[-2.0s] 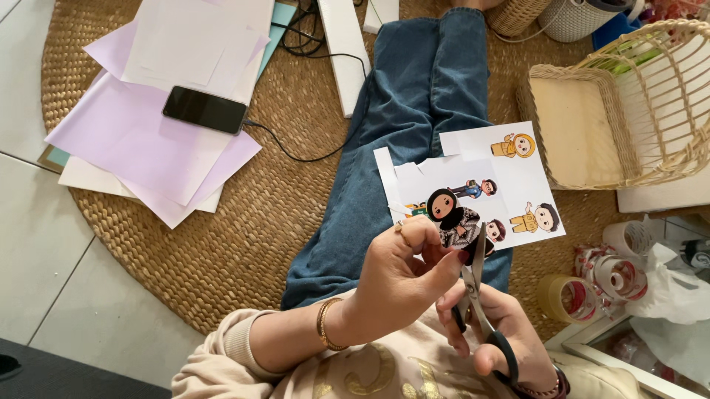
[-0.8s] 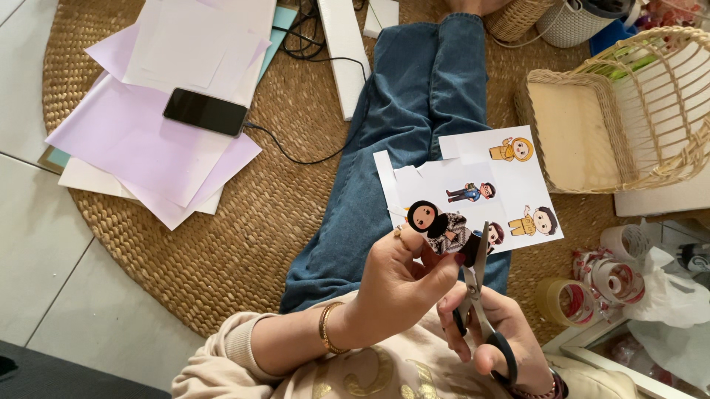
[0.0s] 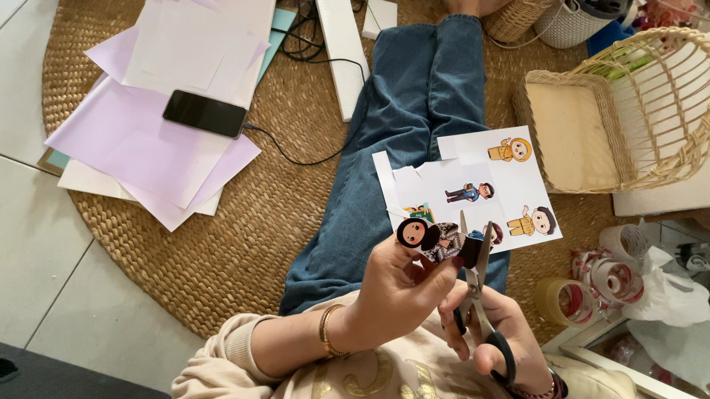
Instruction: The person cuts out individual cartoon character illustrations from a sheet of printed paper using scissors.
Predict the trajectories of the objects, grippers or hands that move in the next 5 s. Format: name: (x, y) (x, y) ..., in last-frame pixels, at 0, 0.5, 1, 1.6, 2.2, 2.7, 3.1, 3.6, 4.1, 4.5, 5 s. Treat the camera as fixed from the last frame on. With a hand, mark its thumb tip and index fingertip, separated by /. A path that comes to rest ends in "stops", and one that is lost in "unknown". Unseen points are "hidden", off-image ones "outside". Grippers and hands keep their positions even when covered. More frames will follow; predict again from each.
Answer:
black-handled scissors: (476, 294) (476, 295) (476, 294) (477, 294) (477, 293) (557, 246) (552, 233) (523, 237) (528, 225) (538, 234) (473, 285)
paper cutout of woman in black hijab: (443, 241) (440, 243) (441, 246) (442, 246) (442, 245) (439, 242) (439, 245) (442, 268) (453, 282) (446, 280) (451, 284)
left hand: (458, 261)/(449, 270) (458, 261)/(455, 269) (459, 267)/(448, 283) (460, 268)/(450, 285) (463, 268)/(449, 287) (458, 253)/(465, 241) (462, 258)/(468, 246) (475, 282)/(441, 285) (467, 268)/(464, 294) (458, 260)/(463, 283) (457, 250)/(449, 282)
right hand: (488, 360)/(446, 308) (490, 361)/(445, 310) (492, 366)/(448, 309) (492, 362)/(448, 308) (492, 365)/(445, 305) (495, 278)/(516, 260) (489, 265)/(510, 251) (479, 276)/(491, 255) (484, 275)/(496, 253) (487, 280)/(500, 259) (449, 320)/(449, 292)

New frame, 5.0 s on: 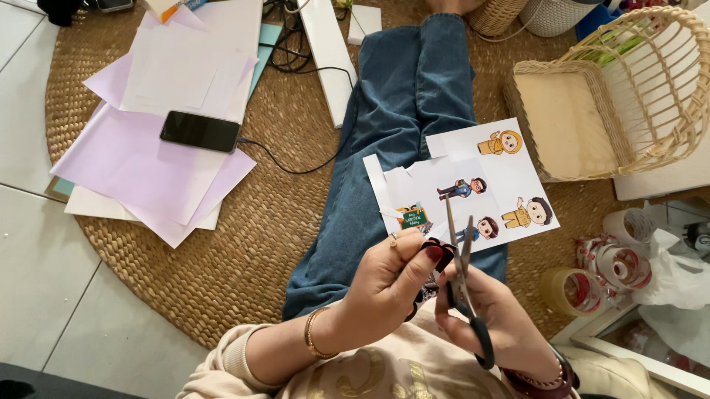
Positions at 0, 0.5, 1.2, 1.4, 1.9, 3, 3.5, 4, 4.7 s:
black-handled scissors: (460, 282) (464, 279) (464, 278) (463, 277) (463, 277) (465, 283) (495, 239) (516, 230) (452, 283)
paper cutout of woman in black hijab: (430, 282) (439, 287) (440, 291) (439, 292) (438, 292) (428, 297) (426, 307) (429, 256) (411, 227)
left hand: (433, 248)/(429, 280) (442, 256)/(433, 283) (441, 256)/(424, 284) (439, 255)/(423, 285) (440, 255)/(423, 285) (441, 261)/(407, 289) (449, 288)/(416, 297) (461, 283)/(450, 256) (438, 241)/(432, 259)
right hand: (439, 317)/(438, 289) (442, 320)/(440, 288) (438, 319)/(429, 278) (438, 318)/(428, 278) (438, 319)/(428, 283) (443, 320)/(444, 298) (466, 281)/(468, 260) (476, 259)/(482, 241) (433, 342)/(424, 289)

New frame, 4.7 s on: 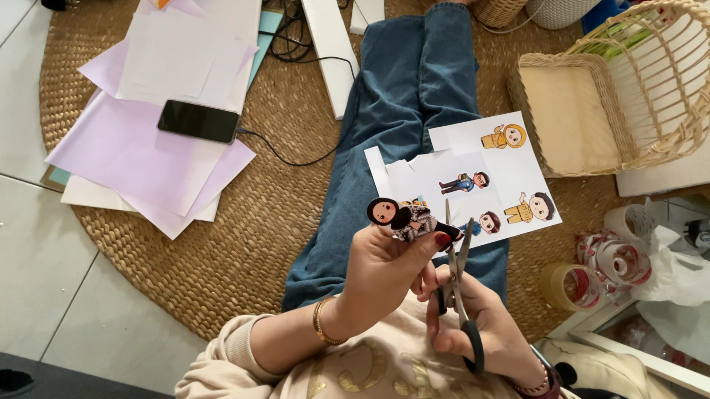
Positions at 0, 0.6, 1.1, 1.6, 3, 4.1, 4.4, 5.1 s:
black-handled scissors: (456, 279) (457, 278) (458, 277) (457, 277) (457, 276) (458, 279) (458, 280) (454, 294)
paper cutout of woman in black hijab: (415, 223) (419, 229) (418, 230) (419, 229) (418, 233) (421, 236) stops
left hand: (443, 237)/(436, 256) (446, 241)/(434, 272) (446, 241)/(435, 271) (446, 242)/(436, 270) (444, 244)/(435, 274) (445, 253)/(437, 277) (442, 256)/(433, 281) (440, 263)/(426, 278)
right hand: (436, 340)/(427, 285) (436, 335)/(430, 293) (437, 336)/(430, 292) (441, 338)/(430, 292) (435, 333)/(431, 295) (433, 334)/(435, 289) (433, 338)/(435, 293) (425, 349)/(432, 310)

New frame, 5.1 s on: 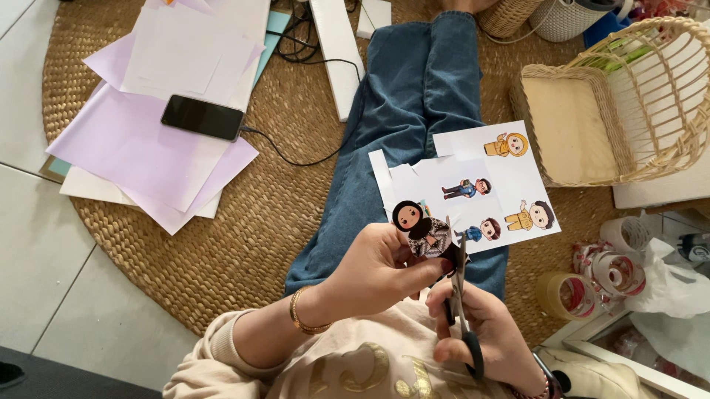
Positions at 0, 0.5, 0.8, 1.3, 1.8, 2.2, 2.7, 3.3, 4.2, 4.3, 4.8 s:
black-handled scissors: (457, 297) (457, 299) (457, 300) (457, 300) (459, 298) (462, 296) (464, 296) (475, 291) stops
paper cutout of woman in black hijab: (430, 237) (433, 240) (433, 241) (434, 243) (433, 241) (429, 246) (431, 246) (434, 253) stops
left hand: (447, 265)/(432, 279) (445, 269)/(438, 281) (446, 271)/(427, 282) (448, 273)/(435, 283) (443, 273)/(434, 281) (446, 269)/(418, 281) (449, 269)/(414, 286) (462, 273)/(453, 287) (460, 263)/(450, 282) (458, 264)/(451, 270) (456, 264)/(452, 267)
right hand: (427, 350)/(434, 312) (432, 357)/(433, 315) (444, 362)/(434, 317) (448, 365)/(432, 314) (452, 366)/(433, 314) (473, 369)/(437, 313) (476, 367)/(441, 320) (485, 363)/(448, 308) (447, 331)/(446, 307) stops

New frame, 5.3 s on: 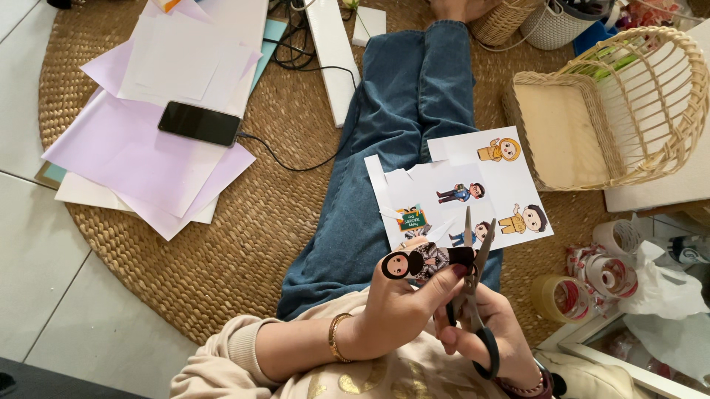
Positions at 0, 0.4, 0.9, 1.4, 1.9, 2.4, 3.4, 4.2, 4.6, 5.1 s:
paper cutout of woman in black hijab: (430, 260) (432, 261) (435, 263) (434, 262) (430, 274) (430, 296) (446, 303) (451, 311) stops
left hand: (462, 268)/(457, 273) (463, 268)/(460, 274) (464, 271)/(454, 279) (465, 273)/(455, 279) (445, 264)/(441, 268) (449, 271)/(436, 278) (453, 274)/(437, 283) (461, 280)/(447, 286) stops
right hand: (443, 330)/(447, 312) (444, 331)/(448, 312) (446, 332)/(447, 307) (445, 332)/(447, 306) (439, 333)/(437, 314) (443, 340)/(443, 322) (447, 338)/(438, 319) (453, 345)/(444, 323) (454, 335)/(444, 312) (447, 335)/(447, 319)

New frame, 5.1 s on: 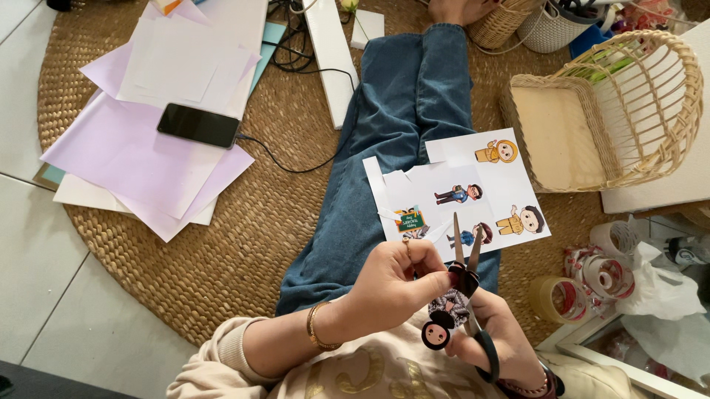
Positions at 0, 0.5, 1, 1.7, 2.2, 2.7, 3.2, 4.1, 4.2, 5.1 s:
black-handled scissors: (467, 300) (462, 299) (460, 297) (460, 299) (460, 300) (466, 294) (499, 248) (505, 247) (468, 273) (451, 288)
paper cutout of woman in black hijab: (449, 306) (440, 305) (432, 305) (427, 308) (426, 309) (425, 309) (444, 297) (415, 231) (412, 229) (454, 235)
left hand: (455, 279)/(438, 288) (442, 280)/(433, 289) (437, 281)/(431, 285) (440, 284)/(431, 288) (443, 285)/(429, 290) (444, 282)/(429, 289) (434, 296)/(427, 299) (438, 260)/(440, 267) (435, 257)/(433, 270) (440, 259)/(430, 266)
right hand: (444, 335)/(444, 319) (439, 331)/(438, 316) (438, 329)/(440, 319) (437, 332)/(440, 325) (437, 331)/(441, 326) (440, 326)/(443, 311) (464, 279)/(466, 256) (459, 283)/(462, 258) (442, 319)/(436, 272) (442, 348)/(425, 289)

